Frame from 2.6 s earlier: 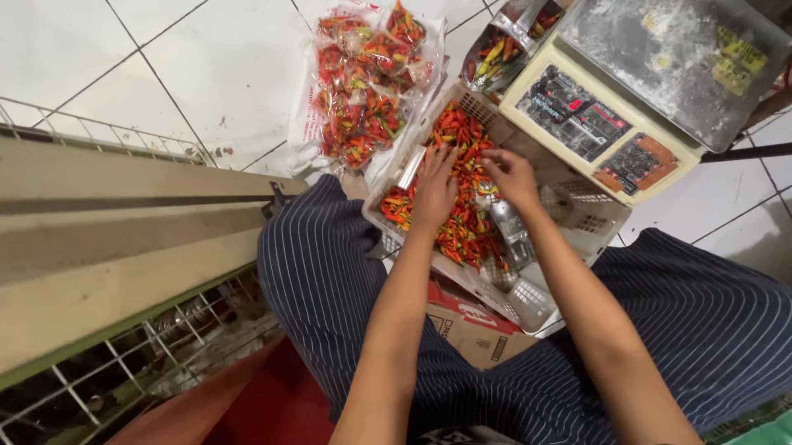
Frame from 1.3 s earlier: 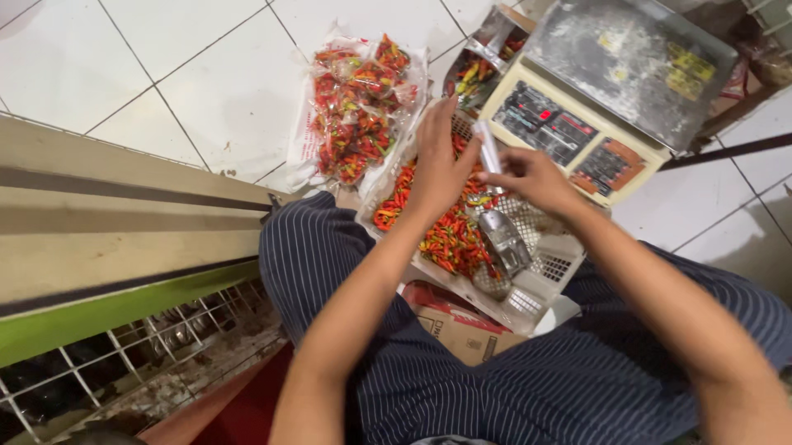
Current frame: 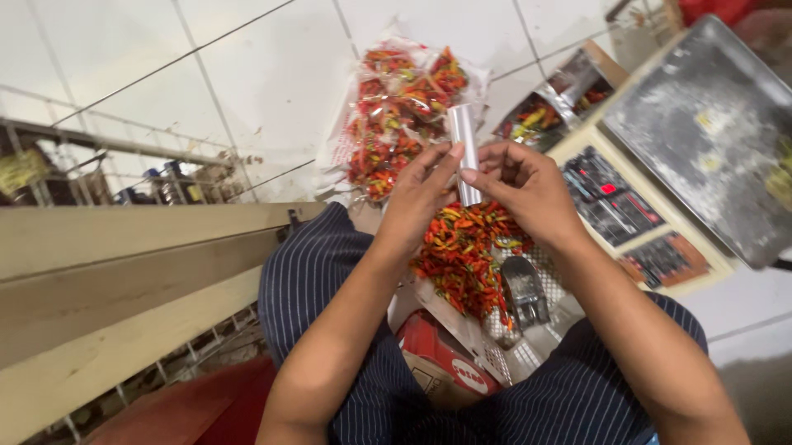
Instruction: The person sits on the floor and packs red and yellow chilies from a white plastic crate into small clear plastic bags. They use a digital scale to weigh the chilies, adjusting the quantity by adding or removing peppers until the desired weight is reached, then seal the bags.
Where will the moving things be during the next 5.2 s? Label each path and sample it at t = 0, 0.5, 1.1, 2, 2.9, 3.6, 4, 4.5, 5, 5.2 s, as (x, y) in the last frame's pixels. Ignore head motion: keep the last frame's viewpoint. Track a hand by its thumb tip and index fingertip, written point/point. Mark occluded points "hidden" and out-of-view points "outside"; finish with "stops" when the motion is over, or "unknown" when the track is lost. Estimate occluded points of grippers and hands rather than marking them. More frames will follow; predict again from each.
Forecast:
roll of clear plastic bags: (465, 155) (575, 214) (594, 264) (593, 260) (521, 239) (450, 195) stops
small clear plastic bag: hidden hidden hidden (664, 261) (670, 246) (613, 268) (570, 267) (564, 268) (556, 267) (557, 268)
left hand: (453, 153)/(464, 151) (592, 217)/(593, 210) (635, 266)/(644, 276) (629, 270)/(626, 288) (543, 241)/(543, 263) (538, 239)/(553, 236) (533, 265)/(536, 254) (531, 272)/(531, 225) (517, 237)/(523, 197) (517, 233)/(529, 207)
right hand: (470, 174)/(472, 160) (597, 244)/(590, 239) (654, 277)/(666, 247) (694, 260)/(683, 254) (761, 246)/(738, 243) (674, 254)/(675, 243) (596, 266)/(601, 240) (571, 293)/(569, 289) (602, 317)/(608, 285) (608, 305)/(611, 301)

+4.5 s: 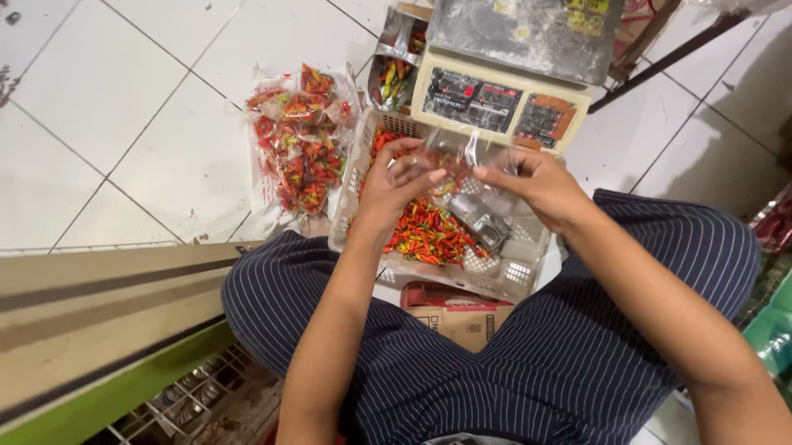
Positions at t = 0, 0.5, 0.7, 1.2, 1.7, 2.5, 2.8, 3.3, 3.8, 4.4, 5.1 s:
small clear plastic bag: (463, 161) (454, 163) (455, 163) (440, 198) (398, 181) (367, 143) (371, 141) (420, 113) (480, 127) (498, 135) (485, 124)
left hand: (436, 177)/(417, 144) (404, 156)/(394, 126) (397, 150)/(399, 129) (438, 180)/(442, 170) (375, 142)/(389, 151) (325, 104)/(348, 123) (354, 106)/(352, 110) (405, 98)/(408, 94) (470, 114)/(450, 77) (477, 113)/(476, 109) (471, 128)/(465, 116)
right hand: (482, 177)/(484, 177) (513, 178)/(505, 153) (517, 169)/(519, 165) (457, 186)/(448, 140) (390, 170)/(391, 163) (355, 112)/(355, 113) (365, 113)/(364, 110) (440, 110)/(433, 98) (508, 125)/(511, 117) (505, 121)/(510, 127) (501, 114)/(510, 113)

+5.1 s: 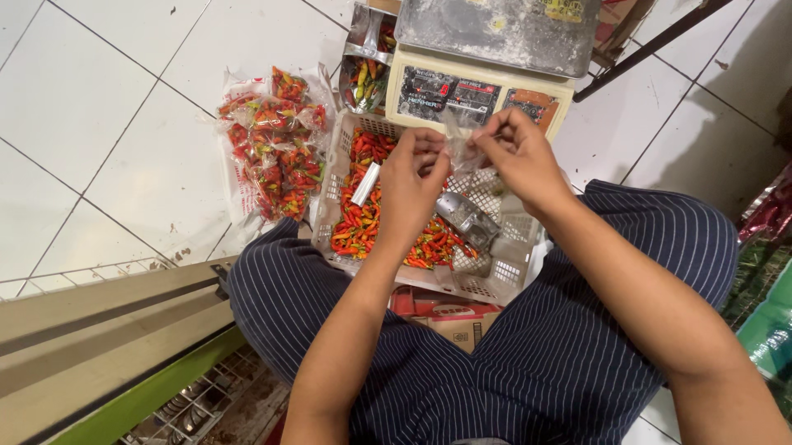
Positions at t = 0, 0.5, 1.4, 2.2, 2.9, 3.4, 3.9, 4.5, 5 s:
small clear plastic bag: (460, 148) (446, 150) (425, 170) (393, 178) (372, 190) (325, 174) (322, 175) (394, 185) (390, 183)
metal scoop: (467, 219) (467, 219) (467, 219) (467, 219) (460, 221) (448, 221) (448, 209) (438, 220) (430, 223)
left hand: (446, 155)/(438, 141) (428, 142)/(422, 137) (430, 192)/(447, 184) (371, 186)/(374, 163) (347, 211)/(348, 178) (319, 198)/(308, 163) (315, 198)/(303, 166) (367, 206)/(386, 176) (366, 203)/(375, 166)
right hand: (477, 135)/(486, 133) (466, 173)/(467, 158) (469, 168)/(478, 160) (457, 182)/(455, 176) (464, 227)/(477, 225) (456, 227)/(463, 213) (448, 217)/(454, 207) (436, 226)/(442, 216) (434, 226)/(440, 218)

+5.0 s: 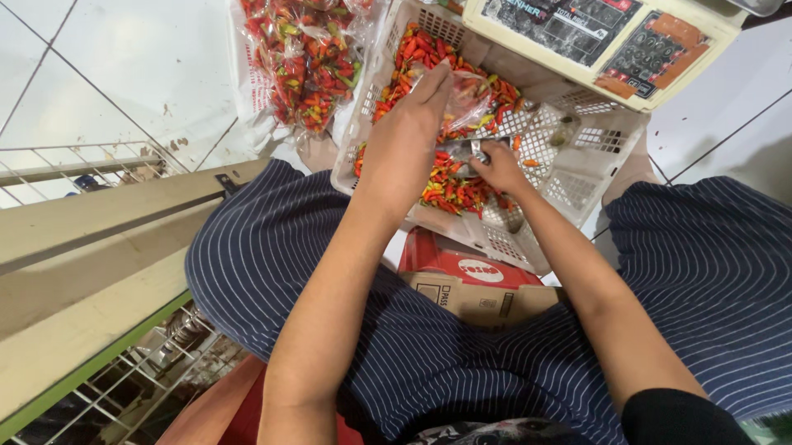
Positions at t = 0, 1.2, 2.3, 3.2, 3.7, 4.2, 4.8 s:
small clear plastic bag: (463, 103) (449, 85) (438, 81) (476, 124) (482, 128) stops
metal scoop: (463, 153) (464, 159) (590, 139) (566, 129) (563, 139) stops
portion of red and yellow chilies: hidden (443, 162) (556, 132) (527, 121) (524, 134) (523, 137) (525, 141)
left hand: (424, 124)/(448, 74) (406, 117)/(432, 57) (417, 109)/(426, 55) (480, 152)/(485, 96) (484, 155)/(490, 94) (491, 165)/(493, 100) (492, 162)/(498, 99)
right hand: (468, 158)/(476, 150) (462, 164)/(468, 157) (612, 136)/(613, 145) (560, 135)/(590, 143) (556, 148)/(589, 156) (556, 145)/(591, 160) (557, 152)/(588, 158)

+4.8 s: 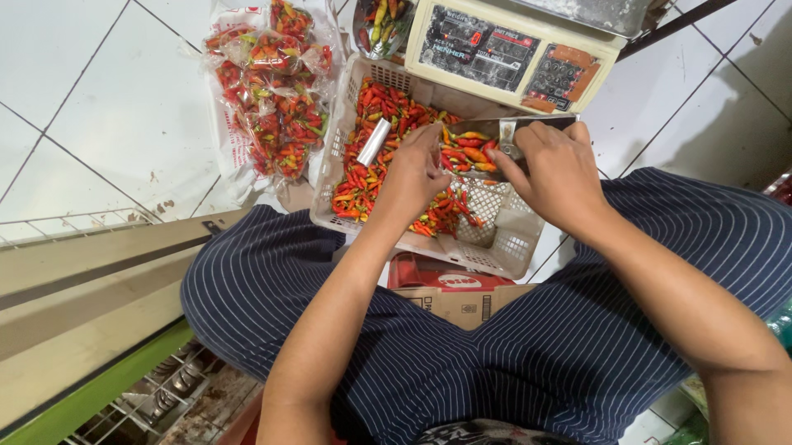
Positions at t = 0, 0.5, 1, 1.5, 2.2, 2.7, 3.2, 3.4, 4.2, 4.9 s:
small clear plastic bag: (436, 152) (437, 150) (440, 155) (440, 154) (441, 153) (441, 155) (443, 156) (438, 155) outside outside
metal scoop: (488, 143) (491, 145) (492, 143) (491, 144) (489, 143) (491, 143) (492, 139) (497, 132) (586, 78) (571, 111)
portion of red and yellow chilies: (467, 152) (468, 153) (468, 154) (467, 155) (464, 151) (458, 158) (440, 159) (435, 159) outside outside
left hand: (447, 176)/(441, 123) (446, 180)/(442, 128) (450, 181)/(445, 127) (447, 183)/(442, 126) (443, 177)/(439, 125) (453, 176)/(447, 121) (449, 175)/(444, 121) (450, 169)/(442, 119) outside (491, 23)/outside
right hand: (494, 157)/(522, 158) (496, 156)/(523, 158) (497, 156)/(523, 154) (496, 155)/(528, 159) (492, 156)/(519, 157) (494, 154)/(526, 159) (493, 153)/(524, 156) (503, 144)/(536, 151) (601, 87)/(628, 102) (584, 113)/(613, 126)

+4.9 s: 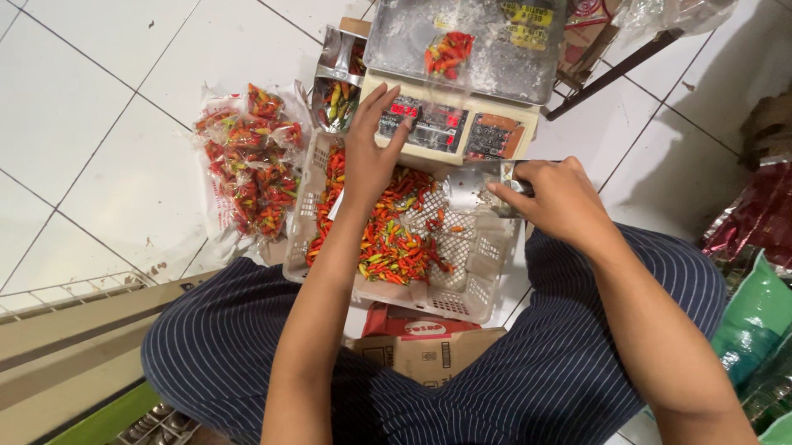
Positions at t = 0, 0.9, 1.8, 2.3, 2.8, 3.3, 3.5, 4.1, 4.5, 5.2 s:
small clear plastic bag: (448, 62) (447, 73) (353, 215) (331, 211) (337, 207) (324, 202) (328, 202) (320, 196) (327, 201) (319, 199)
metal scoop: (484, 187) (479, 195) (445, 261) (438, 266) (433, 261) (427, 256) (423, 252) (424, 254) (417, 252) (414, 248)
portion of red and yellow chilies: (448, 54) (448, 67) (356, 210) (329, 205) (337, 207) (325, 200) (328, 201) (321, 196) (327, 200) (319, 197)
left hand: (408, 123)/(397, 87) (434, 83)/(433, 58) (335, 226)/(333, 205) (324, 207)/(317, 187) (331, 210)/(321, 185) (315, 205)/(308, 178) (315, 205)/(309, 177) (313, 202)/(306, 174) (321, 208)/(314, 176) (315, 206)/(307, 174)
right hand: (492, 189)/(522, 196) (482, 194)/(513, 197) (446, 264)/(453, 259) (444, 268)/(450, 267) (438, 264)/(450, 263) (435, 254)/(449, 261) (432, 251)/(446, 261) (427, 255)/(436, 253) (421, 251)/(433, 252) (413, 251)/(424, 250)

